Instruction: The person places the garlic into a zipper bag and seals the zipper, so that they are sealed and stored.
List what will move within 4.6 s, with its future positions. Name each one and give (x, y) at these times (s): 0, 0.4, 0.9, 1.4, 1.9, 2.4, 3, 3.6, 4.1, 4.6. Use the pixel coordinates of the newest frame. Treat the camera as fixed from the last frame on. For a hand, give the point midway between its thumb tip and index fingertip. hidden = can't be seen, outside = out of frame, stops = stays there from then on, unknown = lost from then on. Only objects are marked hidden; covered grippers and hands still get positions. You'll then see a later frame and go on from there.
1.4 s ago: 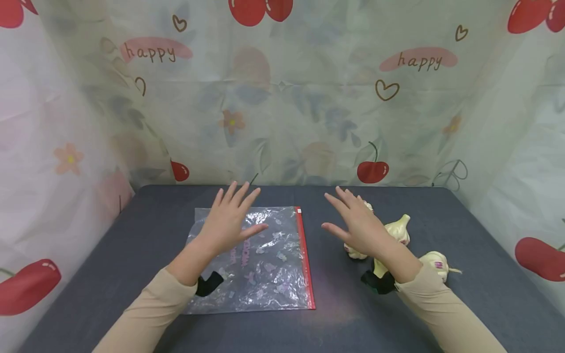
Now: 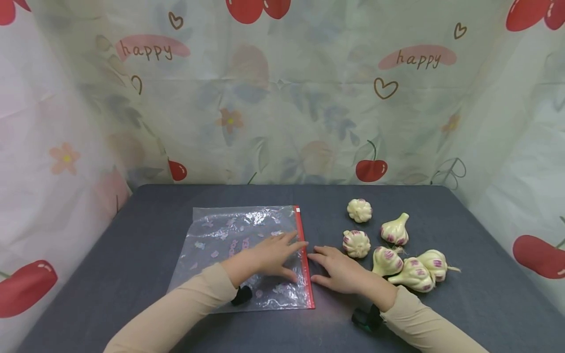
left hand: (303, 258) (304, 258) (300, 261) (295, 258) (289, 243) (280, 239) stops
right hand: (308, 263) (307, 264) (301, 265) (298, 265) (298, 264) (298, 263) (299, 263) (301, 259) (316, 245) (336, 232)

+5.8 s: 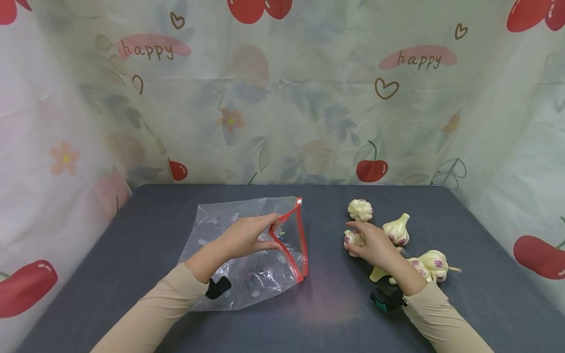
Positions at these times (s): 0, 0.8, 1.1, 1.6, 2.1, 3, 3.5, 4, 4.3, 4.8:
white garlic bulb with purple streaks: (355, 241) (351, 232) (348, 226) (342, 222) (335, 221) (316, 225) (305, 229) (298, 231) (294, 230) (263, 258)
left hand: (277, 240) (276, 238) (276, 238) (276, 237) (274, 235) (275, 233) (276, 231) (278, 228) stops
right hand: (344, 231) (342, 223) (341, 220) (336, 217) (329, 217) (311, 220) (301, 223) (292, 224) stops

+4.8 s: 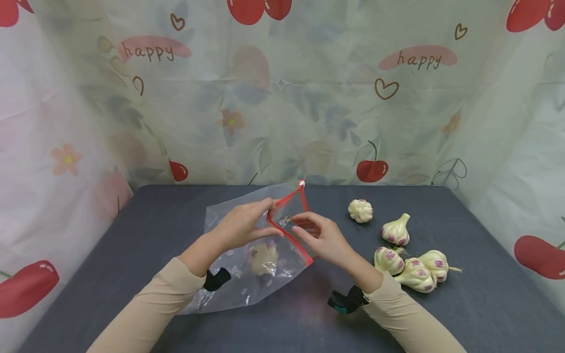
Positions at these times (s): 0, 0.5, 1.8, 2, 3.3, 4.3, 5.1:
white garlic bulb with purple streaks: (388, 261) (388, 261) (388, 261) (388, 261) (387, 264) (379, 250) (362, 240)
right hand: (292, 224) (304, 225) (361, 229) (369, 232) (377, 249) (374, 238) (361, 229)

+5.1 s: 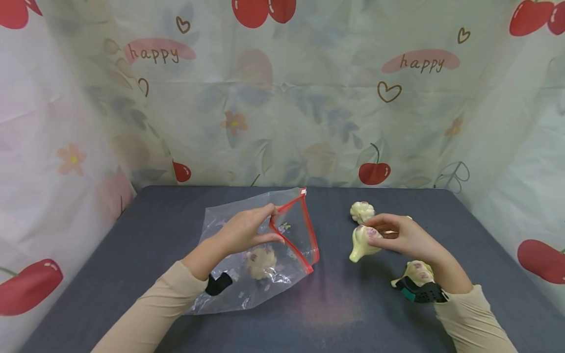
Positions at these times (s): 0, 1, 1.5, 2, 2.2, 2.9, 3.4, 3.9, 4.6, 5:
white garlic bulb with purple streaks: (366, 240) (344, 231) (334, 228) (323, 228) (319, 230) (304, 234) (297, 236) (292, 238) (284, 253) (284, 254)
right hand: (363, 231) (343, 224) (335, 221) (325, 221) (320, 223) (306, 226) (299, 227) (295, 228) (294, 233) (303, 230)

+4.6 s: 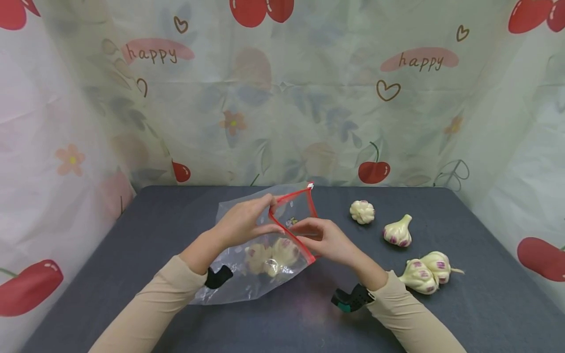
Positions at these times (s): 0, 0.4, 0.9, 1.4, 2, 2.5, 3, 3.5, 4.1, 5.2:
white garlic bulb with purple streaks: (418, 277) (418, 277) (418, 277) (418, 277) (418, 277) (418, 277) (417, 277) (414, 275) (408, 269) (381, 244)
right hand: (293, 232) (303, 230) (320, 228) (344, 225) (379, 223) (401, 244) (406, 254) (403, 261) (401, 257) (378, 236)

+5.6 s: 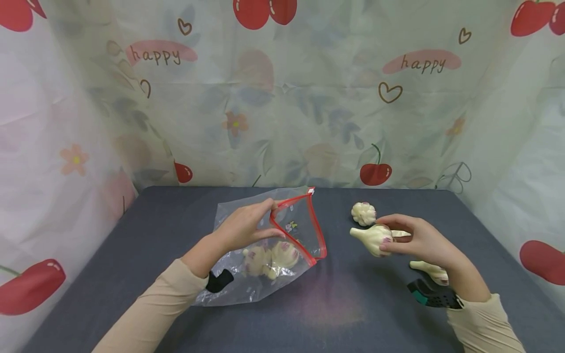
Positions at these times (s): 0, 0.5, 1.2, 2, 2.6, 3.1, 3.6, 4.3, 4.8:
white garlic bulb with purple streaks: (284, 256) (284, 256) (283, 255) (284, 251) (282, 249) (282, 248) (278, 248) (270, 258) (269, 258)
white garlic bulb with purple streaks: (376, 239) (366, 232) (350, 228) (332, 225) (319, 223) (310, 221) (302, 219) (295, 244) (294, 244)
left hand: (278, 227) (279, 226) (278, 225) (276, 220) (275, 215) (275, 211) stops
right hand: (373, 233) (366, 226) (351, 221) (335, 220) (323, 219) (312, 219) (303, 217) (302, 222) (322, 220)

